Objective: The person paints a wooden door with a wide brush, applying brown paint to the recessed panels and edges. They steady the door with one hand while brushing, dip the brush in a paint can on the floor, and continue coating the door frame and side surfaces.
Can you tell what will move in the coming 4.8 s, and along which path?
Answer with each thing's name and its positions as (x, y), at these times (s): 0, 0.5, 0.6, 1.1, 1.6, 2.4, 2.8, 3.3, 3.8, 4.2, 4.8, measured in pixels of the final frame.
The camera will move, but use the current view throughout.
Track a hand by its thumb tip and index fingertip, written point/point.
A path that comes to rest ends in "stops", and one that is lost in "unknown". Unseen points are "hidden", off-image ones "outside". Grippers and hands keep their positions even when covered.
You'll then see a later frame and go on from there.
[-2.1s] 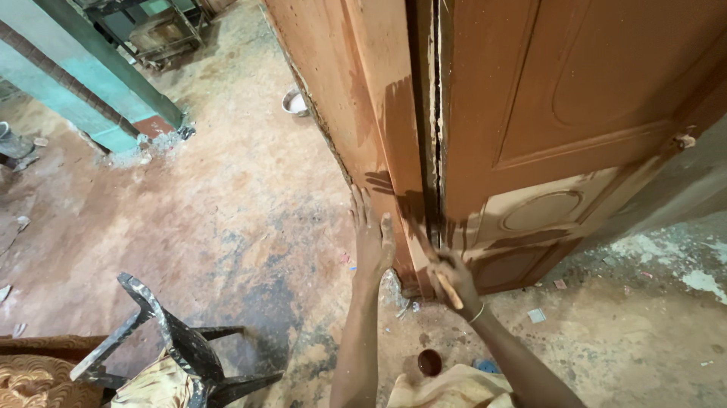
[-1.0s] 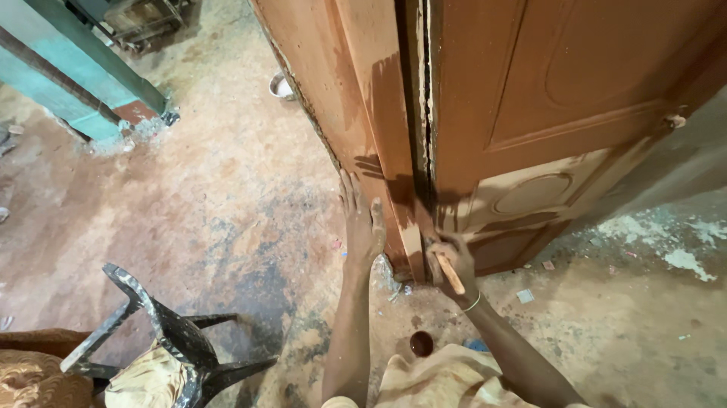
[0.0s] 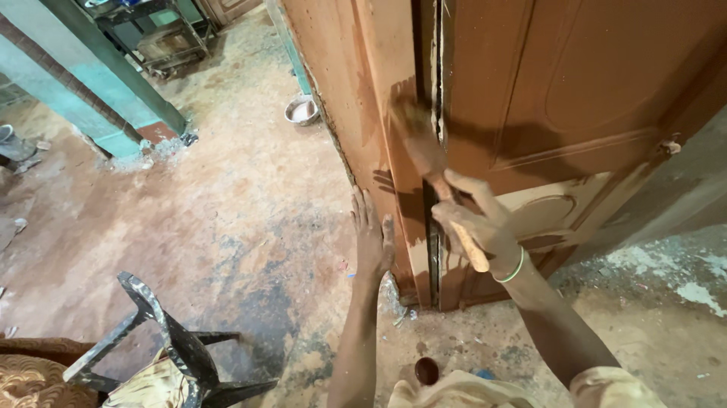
wide wooden-handled paintbrush: (438, 182) (432, 231) (437, 199) (417, 267) (465, 244) (433, 248) (390, 232) (403, 237) (426, 199) (405, 234) (408, 223)
left hand: (389, 215)/(364, 189) (385, 218)/(364, 192) (387, 217)/(363, 192) (381, 226)/(359, 200) (395, 224)/(373, 198) (376, 192)/(363, 155) (395, 191)/(389, 152) stops
right hand: (441, 207)/(443, 187) (425, 256)/(418, 246) (443, 248)/(432, 221) (410, 278)/(410, 267) (483, 269)/(480, 246) (424, 263)/(434, 246) (386, 245)/(385, 221) (399, 244)/(397, 224) (420, 205)/(420, 205) (400, 239)/(404, 231) (403, 226)/(408, 221)

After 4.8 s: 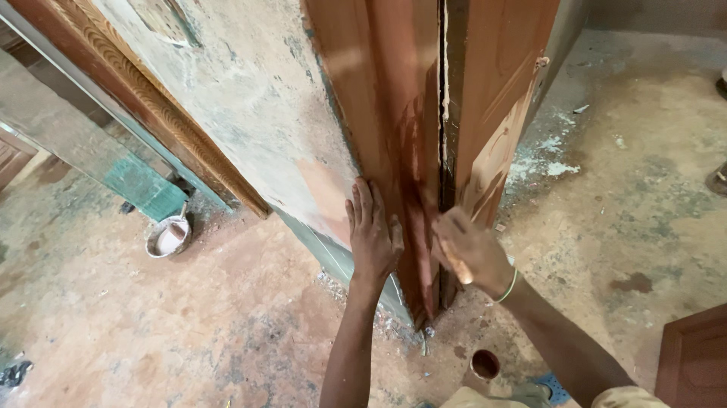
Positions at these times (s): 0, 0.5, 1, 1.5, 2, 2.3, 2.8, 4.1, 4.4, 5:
wide wooden-handled paintbrush: (438, 229) (441, 240) (433, 248) (440, 185) (438, 239) (450, 204) (437, 252) (438, 275) (447, 263) (447, 217)
right hand: (433, 236)/(438, 227) (431, 240)/(436, 234) (427, 254)/(432, 244) (450, 218)/(434, 203) (429, 244)/(430, 234) (447, 222)/(454, 230) (432, 267)/(436, 250) (431, 281)/(430, 266) (444, 275)/(441, 260) (449, 251)/(441, 234)

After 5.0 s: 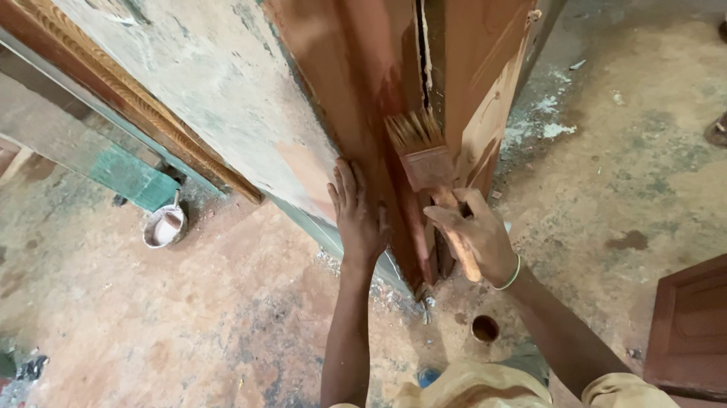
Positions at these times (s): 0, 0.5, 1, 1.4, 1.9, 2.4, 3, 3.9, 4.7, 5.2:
wide wooden-handled paintbrush: (437, 193) (432, 243) (463, 43) (416, 161) (418, 146) (435, 134) (456, 174) (480, 129) (483, 35) (471, 102)
left hand: (378, 205)/(353, 165) (378, 199)/(355, 164) (360, 165)/(321, 118) (363, 141)/(326, 99) (365, 143)/(335, 102) (367, 134)/(342, 102) (364, 132)/(333, 99) (313, 104)/(282, 76) (303, 124)/(266, 98) (298, 125)/(263, 99)
right hand: (441, 227)/(432, 211) (431, 255)/(426, 244) (442, 86)/(459, 53) (415, 175)/(423, 165) (430, 152)/(430, 143) (426, 142)/(432, 128) (474, 170)/(447, 174) (480, 144)/(483, 132) (479, 48)/(473, 35) (470, 121)/(467, 110)

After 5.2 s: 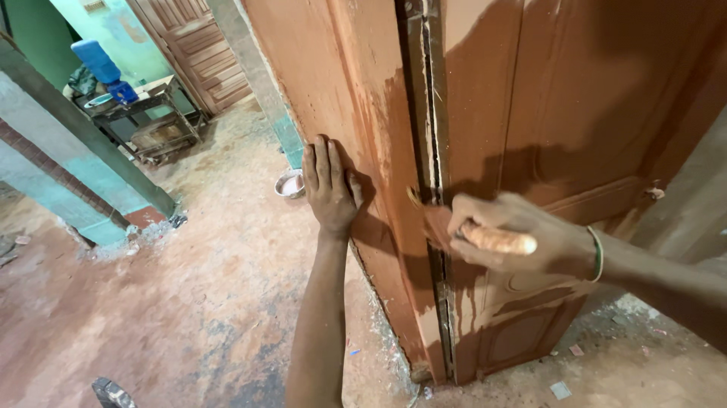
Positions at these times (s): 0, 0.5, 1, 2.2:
wide wooden-handled paintbrush: (463, 230) (443, 220) (437, 189) (463, 181)
right hand: (453, 245)/(457, 234) (442, 247)/(441, 227) (436, 216)/(432, 191) (454, 212)/(466, 197)

